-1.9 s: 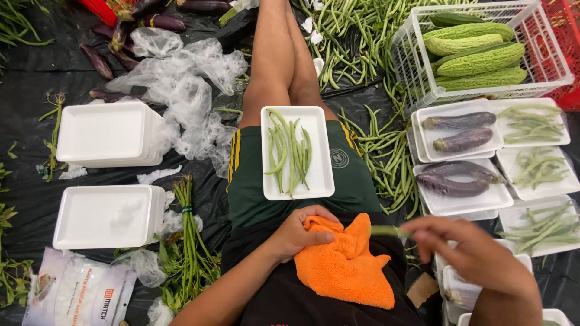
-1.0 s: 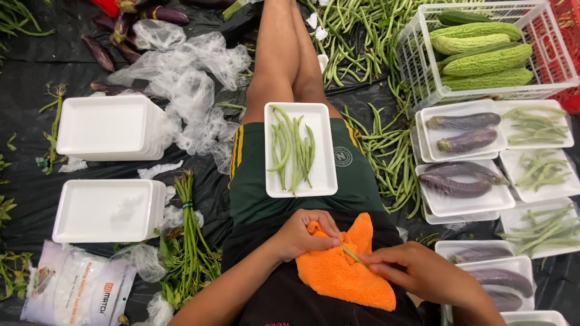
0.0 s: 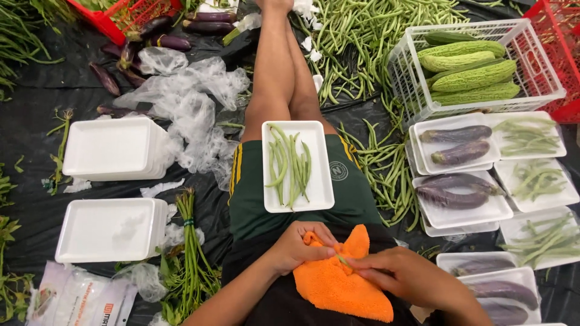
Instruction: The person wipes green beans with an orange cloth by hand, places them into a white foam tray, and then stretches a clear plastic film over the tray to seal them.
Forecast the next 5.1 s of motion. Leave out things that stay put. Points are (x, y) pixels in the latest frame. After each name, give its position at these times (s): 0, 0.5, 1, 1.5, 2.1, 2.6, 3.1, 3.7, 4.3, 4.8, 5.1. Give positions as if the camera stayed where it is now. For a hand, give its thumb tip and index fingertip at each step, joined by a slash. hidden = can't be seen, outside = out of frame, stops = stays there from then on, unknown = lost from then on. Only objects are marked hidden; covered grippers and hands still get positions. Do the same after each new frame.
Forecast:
green bean: (344, 261) (409, 235) (343, 223) (318, 236) (370, 266) (329, 234) (344, 261) (327, 226) (361, 267) (313, 238) (333, 249)
left hand: (331, 254)/(329, 248) (328, 252)/(328, 238) (318, 262)/(334, 225) (326, 270)/(336, 236) (330, 257)/(326, 247) (330, 260)/(338, 231) (331, 260)/(329, 249) (328, 258)/(333, 234) (330, 256)/(326, 248) (331, 257)/(333, 241) (335, 259)/(334, 250)
right hand: (365, 277)/(346, 265) (426, 297)/(402, 226) (354, 230)/(337, 215) (340, 253)/(327, 242) (395, 273)/(380, 270) (340, 245)/(335, 233) (367, 277)/(355, 271) (339, 240)/(334, 230) (383, 279)/(369, 272) (340, 253)/(322, 240) (361, 272)/(345, 262)

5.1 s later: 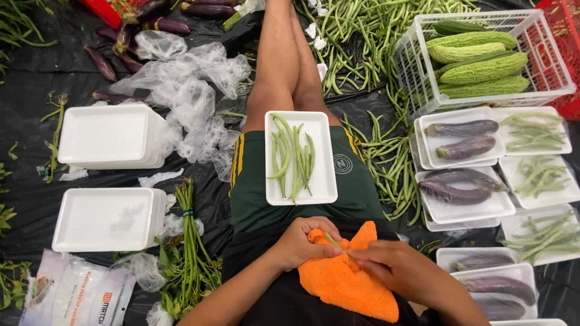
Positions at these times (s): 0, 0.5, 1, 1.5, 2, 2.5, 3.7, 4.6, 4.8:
green bean: (335, 243) (390, 237) (329, 235) (360, 262) (362, 223) (352, 254) (329, 237) (317, 220) (332, 233)
left hand: (337, 253)/(336, 244) (334, 249)/(333, 239) (337, 253)/(340, 240) (338, 253)/(337, 245) (337, 250)/(343, 227) (338, 253)/(338, 244) (337, 251)/(337, 240) (331, 241)/(333, 229) (336, 246)/(335, 232)
right hand: (363, 267)/(347, 256) (418, 256)/(401, 243) (360, 257)/(338, 245) (378, 275)/(365, 267) (380, 246)/(364, 228) (369, 266)/(342, 254) (366, 267)/(345, 251) (341, 247)/(328, 233) (342, 233)/(332, 229)

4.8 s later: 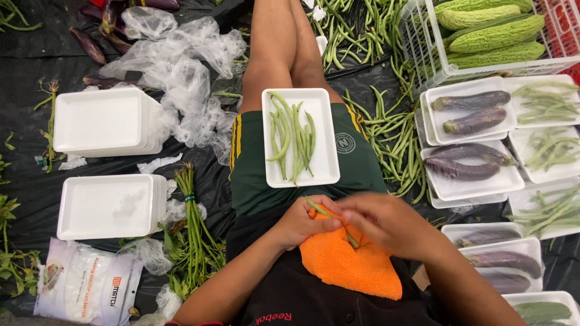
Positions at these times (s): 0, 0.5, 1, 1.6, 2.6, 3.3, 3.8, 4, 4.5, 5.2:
orange cloth: (349, 258) (352, 258) (353, 255) (352, 252) (221, 288) (231, 296) (222, 297) (218, 288) (210, 276) (252, 246)
green bean: (332, 220) (328, 208) (327, 134) (323, 159) stops
left hand: (339, 228)/(339, 214) (347, 232)/(343, 222) (345, 231)/(343, 220) (343, 232)/(344, 208) (229, 251)/(225, 247) (236, 253)/(235, 255) (233, 258)/(229, 258) (229, 256)/(220, 248) (204, 241)/(207, 245) (215, 222)/(218, 224)
right hand: (345, 215)/(334, 212) (316, 206)/(317, 205) (333, 143)/(330, 141) (388, 193)/(390, 190) (382, 220)/(386, 202) (376, 229)/(385, 207) (389, 240)/(381, 213) (368, 240)/(379, 210) (399, 234)/(389, 204) (440, 163)/(441, 151)

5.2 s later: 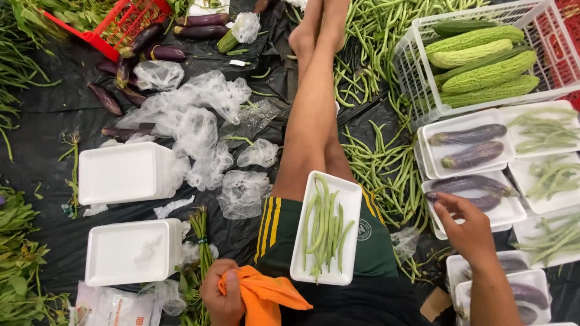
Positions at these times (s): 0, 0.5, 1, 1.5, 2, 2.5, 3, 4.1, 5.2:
orange cloth: (265, 294) (318, 234) (337, 220) (326, 216) (325, 214) (323, 213) (327, 208) (313, 246) (298, 249)
white foam tray with green beans: (326, 227) (326, 227) (326, 227) (326, 227) (326, 227) (326, 227) (326, 227) (294, 243) (290, 234)
left hand: (233, 273)/(235, 275) (302, 218)/(292, 202) (269, 84)/(266, 83) (271, 78)/(267, 70) (270, 86)/(260, 62) (270, 98)/(271, 86) (274, 98)/(272, 79) (268, 252)/(272, 229) (253, 239)/(282, 227)
right hand: (436, 210)/(437, 198) (326, 262)/(315, 205) (309, 12)/outside (315, 18)/outside (319, 26)/outside (322, 108)/(335, 90) (353, 225)/(343, 204) (325, 253)/(327, 231) (318, 254)/(319, 224)

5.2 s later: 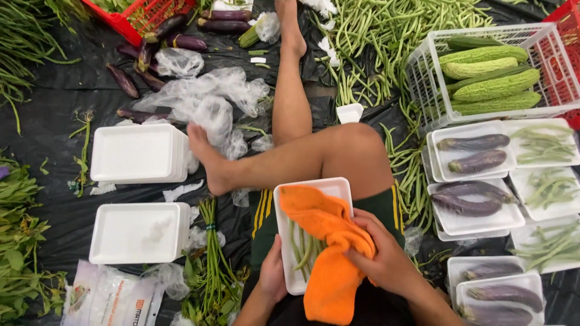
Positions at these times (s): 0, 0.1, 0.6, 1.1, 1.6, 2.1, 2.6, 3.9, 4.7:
orange cloth: (328, 249) (331, 247) (343, 236) (345, 233) (392, 251) (458, 279) (450, 282) (430, 264) (390, 274)
white foam tray with green beans: (314, 235) (317, 233) (326, 227) (322, 223) (315, 210) (317, 211) (302, 203) (303, 205) (308, 208)
green bean: hidden hidden hidden hidden (336, 229) (335, 221) (322, 211) (321, 213) (327, 216)
left hand: (278, 238)/(304, 228) (279, 235)/(308, 228) (289, 226)/(314, 220) (284, 221)/(307, 217) (280, 215)/(280, 204) (297, 221)/(280, 200) (288, 220)/(270, 199) (284, 218)/(271, 195) (372, 302)/(376, 270)
right hand: (348, 255)/(348, 226) (349, 251)/(349, 224) (358, 240)/(360, 212) (356, 238)/(357, 215) (412, 226)/(408, 205) (464, 244)/(437, 239) (426, 244)/(424, 237) (451, 245)/(440, 236) (411, 200)/(401, 203)

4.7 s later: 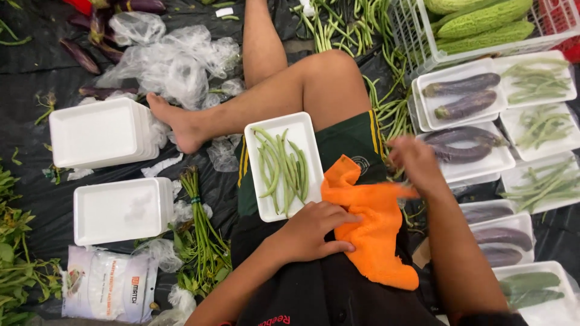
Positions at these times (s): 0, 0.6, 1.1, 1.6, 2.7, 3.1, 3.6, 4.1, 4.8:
orange cloth: (370, 222) (369, 214) (369, 209) (369, 209) (369, 209) (374, 212) (363, 199) (344, 212) (370, 196)
green bean: hidden hidden hidden hidden (319, 193) (305, 193) (331, 202) (309, 186) (274, 186)
left hand: (353, 250)/(357, 221) (351, 240)/(355, 217) (262, 176)/(241, 164) (257, 181)/(241, 167) (298, 174)/(303, 157) (281, 173)/(282, 157) (343, 205)/(343, 197) (312, 190)/(310, 180) (255, 178)/(253, 163)
right hand: (394, 151)/(385, 155) (394, 162)/(391, 155) (391, 167)/(390, 157) (392, 170)/(390, 156) (344, 222)/(335, 210) (381, 237)/(368, 212) (367, 227)/(363, 193) (330, 219)/(330, 190) (379, 209)/(384, 175)

